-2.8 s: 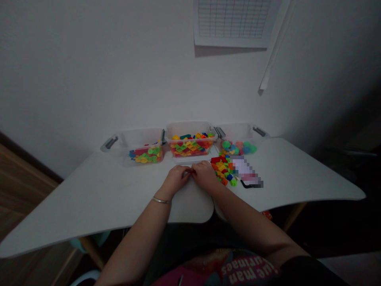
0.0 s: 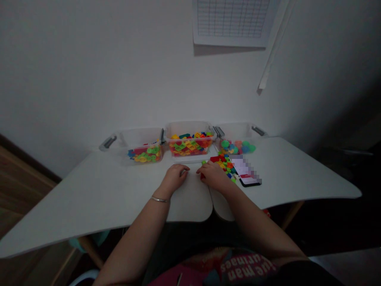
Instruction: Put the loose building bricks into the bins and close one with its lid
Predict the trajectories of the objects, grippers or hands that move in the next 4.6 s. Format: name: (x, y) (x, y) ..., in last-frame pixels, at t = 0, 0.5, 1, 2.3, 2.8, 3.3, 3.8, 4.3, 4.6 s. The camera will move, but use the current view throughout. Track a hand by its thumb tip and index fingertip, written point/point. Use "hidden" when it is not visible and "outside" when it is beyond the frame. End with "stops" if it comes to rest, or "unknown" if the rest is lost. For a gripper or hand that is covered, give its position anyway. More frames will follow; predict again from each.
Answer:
small red brick: (199, 172) (197, 167) (193, 169) (202, 140) hidden hidden hidden hidden hidden
long red brick: hidden (192, 168) (188, 169) (186, 165) (186, 162) (189, 167) (190, 167) (202, 145) (210, 134)
left hand: (186, 172)/(189, 170) (190, 174)/(193, 168) (188, 172)/(190, 168) (185, 168)/(185, 164) (185, 166)/(182, 162) (186, 169)/(187, 164) (188, 171)/(187, 166) (182, 167)/(184, 163) (182, 168)/(186, 167)
right hand: (203, 177)/(197, 174) (194, 171)/(191, 166) (193, 171)/(192, 169) (200, 143)/(200, 137) (198, 158)/(196, 151) (193, 171)/(190, 162) (191, 170)/(190, 165) (204, 148)/(204, 142) (212, 136)/(210, 131)

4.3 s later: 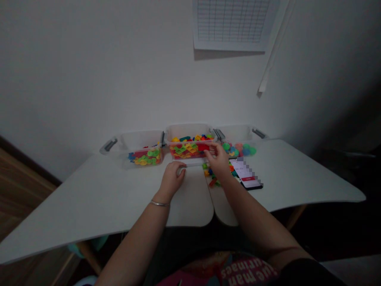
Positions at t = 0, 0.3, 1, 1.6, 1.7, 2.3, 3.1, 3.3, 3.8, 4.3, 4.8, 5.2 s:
long red brick: (203, 148) (211, 137) hidden hidden hidden hidden hidden hidden hidden hidden hidden hidden
light green brick: (205, 167) (205, 167) (205, 167) (205, 167) (205, 167) (205, 167) (205, 168) (204, 169) (200, 171) (205, 160) (207, 139) hidden
left hand: (183, 170)/(185, 166) (183, 171)/(187, 170) (183, 171)/(186, 168) (183, 171)/(185, 166) (183, 171)/(186, 166) (184, 172)/(187, 168) (185, 174)/(189, 172) stops
right hand: (205, 151)/(205, 145) (213, 139)/(211, 134) (199, 146)/(200, 142) (209, 148)/(207, 145) (209, 151)/(206, 150) (206, 172)/(203, 166) (206, 169)/(205, 166) (205, 170)/(203, 168) (202, 171)/(198, 170) (203, 160)/(202, 158) (207, 138)/(205, 138) (202, 148)/(201, 140)

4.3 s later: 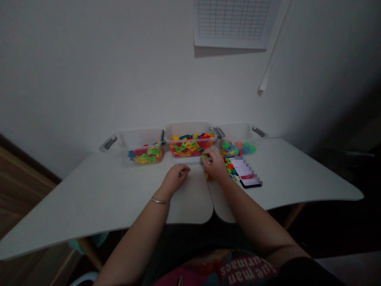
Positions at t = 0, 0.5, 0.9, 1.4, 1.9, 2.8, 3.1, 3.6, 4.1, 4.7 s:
light green brick: (205, 157) (207, 137) hidden hidden hidden hidden hidden hidden hidden hidden
blue brick: (207, 169) (207, 169) (207, 169) (207, 169) (206, 167) (193, 170) (192, 171) (192, 171) (186, 167) (186, 167)
small yellow brick: hidden hidden hidden hidden hidden (197, 171) (196, 170) (197, 170) (208, 146) hidden
right hand: (203, 158)/(202, 156) (207, 136)/(205, 137) (202, 146)/(201, 138) (205, 167)/(206, 163) (206, 169)/(203, 165) (196, 173)/(194, 173) (196, 176)/(192, 171) (197, 172)/(194, 168) (207, 147)/(207, 144) (201, 143)/(204, 139)

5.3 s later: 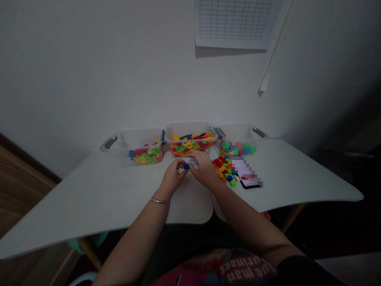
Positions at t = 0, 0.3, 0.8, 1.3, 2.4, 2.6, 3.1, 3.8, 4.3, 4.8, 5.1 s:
blue brick: (186, 166) (187, 166) (190, 168) (201, 148) hidden hidden hidden hidden hidden hidden hidden
left hand: (186, 169)/(185, 164) (186, 168)/(184, 161) (187, 170)/(188, 168) (186, 170)/(188, 166) (186, 176)/(189, 173) (185, 177)/(189, 173) (186, 176)/(189, 172) (186, 176)/(189, 172) (186, 174)/(188, 168) (192, 177)/(193, 166) (196, 182)/(200, 173)
right hand: (192, 163)/(188, 156) (191, 171)/(185, 166) (190, 170)/(189, 167) (202, 148)/(199, 146) (199, 147)/(197, 137) (207, 154)/(202, 147) (205, 173)/(204, 165) (202, 172)/(200, 167) (198, 167)/(196, 163) (206, 166)/(201, 160) (203, 169)/(203, 163)

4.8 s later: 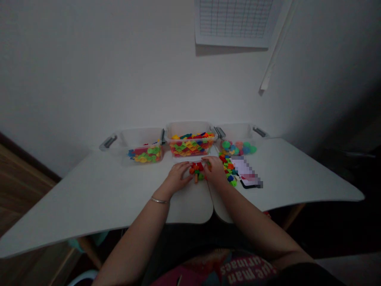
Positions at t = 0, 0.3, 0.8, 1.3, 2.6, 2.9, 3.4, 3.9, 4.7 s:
yellow brick: hidden hidden hidden hidden (194, 171) (204, 146) (200, 137) hidden hidden
small lime brick: (199, 176) (200, 176) (196, 176) (196, 178) hidden (199, 164) stops
left hand: (192, 176)/(193, 165) (196, 182)/(200, 172) (191, 178)/(195, 169) (193, 182)/(199, 173) (189, 177)/(191, 169) stops
right hand: (206, 165)/(201, 160) (203, 169)/(203, 163) (200, 168)/(195, 165) (205, 167)/(198, 162) (199, 171)/(197, 171) (209, 150)/(206, 146) (203, 138)/(198, 138) (195, 144)/(198, 142) (202, 155)/(201, 154)

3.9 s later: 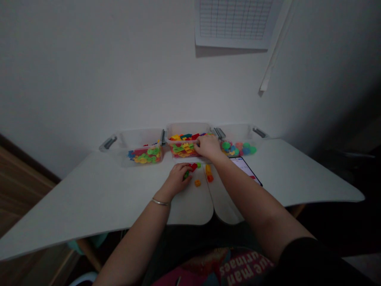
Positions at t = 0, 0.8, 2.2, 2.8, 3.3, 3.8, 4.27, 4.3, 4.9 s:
yellow brick: (208, 168) (208, 168) (209, 149) (202, 140) hidden hidden hidden hidden hidden
orange and red brick piece: (210, 177) (210, 177) (210, 177) (210, 177) (210, 177) (210, 177) (208, 171) (208, 171) (203, 169)
left hand: (189, 176)/(193, 170) (189, 177)/(193, 170) (182, 170)/(184, 165) (181, 170)/(184, 165) (187, 173)/(190, 165) (187, 174)/(191, 166) stops
right hand: (195, 145)/(198, 143) (202, 156)/(201, 155) (212, 152)/(211, 148) (206, 139)/(202, 139) (199, 144)/(202, 140) (200, 147)/(198, 137) (205, 169)/(207, 163) (205, 170)/(207, 164) (201, 172)/(199, 166)

